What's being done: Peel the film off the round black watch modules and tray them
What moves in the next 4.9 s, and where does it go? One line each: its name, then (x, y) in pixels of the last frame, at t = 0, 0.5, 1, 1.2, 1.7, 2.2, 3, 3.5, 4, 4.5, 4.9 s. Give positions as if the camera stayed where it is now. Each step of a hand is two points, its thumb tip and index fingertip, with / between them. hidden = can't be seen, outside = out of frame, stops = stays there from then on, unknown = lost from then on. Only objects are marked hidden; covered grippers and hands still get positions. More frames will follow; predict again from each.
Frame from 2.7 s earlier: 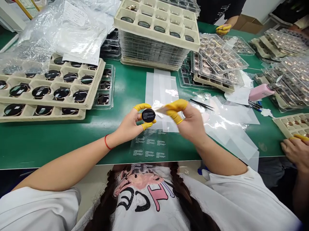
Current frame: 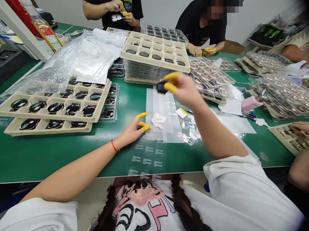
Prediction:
round black watch module: (162, 87) (152, 40) hidden hidden hidden hidden hidden hidden hidden hidden hidden
round black watch module: hidden hidden hidden hidden (161, 50) (157, 76) (148, 128) (151, 129) (150, 127) (148, 129) (150, 130)
left hand: (150, 128)/(147, 115) (149, 126)/(148, 118) (148, 127)/(149, 121) (148, 128)/(148, 123) (148, 127)/(149, 124) (148, 123)/(148, 117) (154, 136)/(152, 118) (155, 136)/(155, 121) (155, 135)/(149, 116) (153, 136)/(151, 122) (154, 138)/(151, 124)
right hand: (165, 87)/(163, 82) (147, 36)/(149, 35) unknown

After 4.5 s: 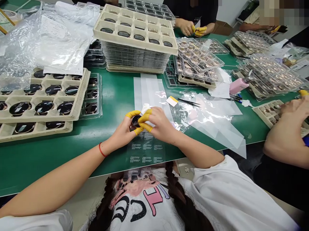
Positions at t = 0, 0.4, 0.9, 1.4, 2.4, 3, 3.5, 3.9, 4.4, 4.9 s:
round black watch module: (137, 121) (140, 122) (134, 117) (133, 116) (133, 115) (132, 112) (122, 105) (128, 111) (127, 110) (135, 115)
small white wiping cloth: (146, 108) (146, 108) (132, 123) (130, 122) (131, 120) (146, 105) (148, 100) stops
clear sheet of printed protective films: (147, 148) (147, 148) (147, 148) (147, 148) (147, 148) (147, 144) (147, 141) (152, 141) stops
left hand: (143, 128)/(140, 114) (144, 130)/(140, 116) (140, 128)/(137, 114) (140, 126)/(136, 112) (140, 124)/(136, 111) (139, 120)/(132, 107) (134, 113)/(122, 101) (136, 116)/(132, 110) (136, 116)/(130, 108) (140, 123)/(136, 109)
right hand: (146, 119)/(144, 120) (165, 111)/(163, 109) (136, 124)/(133, 123) (135, 122)/(129, 122) (136, 123)/(130, 123) (148, 105)/(140, 103) (142, 116)/(137, 110) (140, 120)/(136, 113) (139, 121)/(140, 119) (141, 109)/(145, 110)

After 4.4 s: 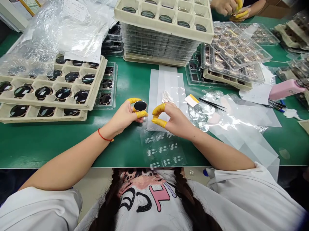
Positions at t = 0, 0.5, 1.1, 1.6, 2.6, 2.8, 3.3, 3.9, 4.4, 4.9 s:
round black watch module: (141, 106) (149, 112) (151, 115) (151, 115) (151, 115) (150, 115) (147, 110) (149, 112) stops
white and yellow scraper card: (192, 100) (192, 100) (192, 100) (192, 100) (192, 100) (192, 100) (192, 100) (182, 97) (151, 110) (150, 114)
left hand: (150, 114)/(144, 104) (153, 122)/(150, 106) (155, 125)/(152, 108) (155, 125)/(152, 108) (154, 125)/(152, 107) (154, 125)/(152, 108) (152, 120)/(148, 105) (153, 121)/(150, 107) stops
right hand: (152, 120)/(154, 117) (157, 107)/(162, 109) (151, 109)/(155, 111) (151, 110)/(155, 111) (152, 109)/(155, 110) (151, 109)/(155, 111) (192, 103)/(197, 99) (180, 102)/(180, 101) (154, 114)/(156, 116) (155, 117)/(155, 117)

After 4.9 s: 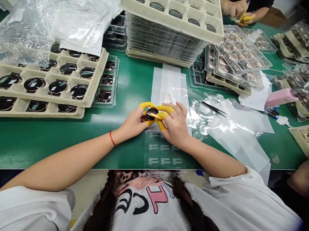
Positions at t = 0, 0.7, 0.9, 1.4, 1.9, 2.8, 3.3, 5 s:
white and yellow scraper card: (154, 115) (158, 106) (160, 106) (155, 122) (163, 118) (173, 108) (192, 104) (192, 104)
left hand: (154, 122)/(153, 107) (156, 124)/(155, 108) (156, 124)/(155, 109) (156, 125)/(154, 110) (156, 125)/(154, 109) (155, 124)/(153, 109) (156, 123)/(155, 108) (150, 121)/(162, 117)
right hand: (158, 118)/(158, 118) (162, 109)/(160, 110) (164, 109)/(159, 108) (165, 119)/(156, 120) (167, 120)/(161, 119) (178, 111)/(176, 106) (169, 108)/(167, 100) unknown

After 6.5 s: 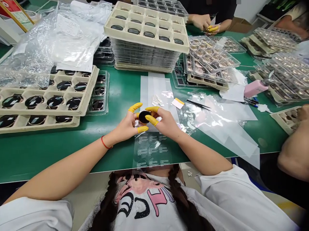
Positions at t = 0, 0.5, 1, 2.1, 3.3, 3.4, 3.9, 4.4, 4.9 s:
round black watch module: (144, 117) (141, 118) (141, 117) (138, 114) (138, 114) (136, 113) (126, 103) (112, 98) (118, 97)
small white wiping cloth: (157, 101) (157, 101) (156, 99) (139, 111) (149, 99) stops
clear sheet of printed protective films: (152, 150) (156, 143) (155, 144) (153, 140) (149, 141) (143, 141) (145, 122) (134, 109) (140, 113)
left hand: (148, 127)/(143, 106) (148, 125)/(144, 111) (148, 125)/(142, 111) (143, 121)/(139, 108) (143, 124)/(139, 107) (141, 123)/(137, 105) (137, 111)/(124, 96) (127, 104)/(110, 89) (130, 107)/(116, 90)
right hand: (146, 117)/(144, 112) (184, 104)/(182, 101) (155, 98)/(154, 96) (142, 115)/(137, 113) (153, 94)/(152, 91) (156, 94)/(153, 92) (157, 96)/(154, 91) (153, 107)/(150, 85) (156, 100)/(151, 87)

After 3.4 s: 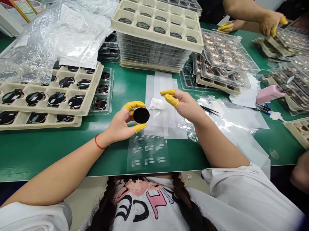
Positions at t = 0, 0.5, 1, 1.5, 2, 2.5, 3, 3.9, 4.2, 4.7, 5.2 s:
round black watch module: (141, 116) (131, 105) (117, 100) (123, 99) (130, 103) (146, 119) stops
white and yellow scraper card: (185, 106) (185, 106) (185, 106) (185, 106) (185, 106) (185, 106) (185, 106) (185, 106) (185, 106) (184, 104) (165, 105)
clear sheet of printed protective films: (148, 148) (152, 128) (141, 115) (147, 119) (147, 126) (152, 145) stops
left hand: (146, 127)/(142, 107) (142, 115)/(130, 97) (134, 107)/(115, 90) (136, 110)/(121, 91) (141, 112)/(129, 95) (151, 128)/(147, 111) stops
right hand: (164, 96)/(160, 93) (165, 99)/(161, 93) (161, 111)/(158, 87) (164, 103)/(160, 88) (167, 100)/(169, 100) (147, 113)/(152, 117) (145, 114)/(150, 116) (146, 114)/(150, 116) (146, 114)/(149, 116) (178, 110)/(189, 105) (168, 104)/(167, 104)

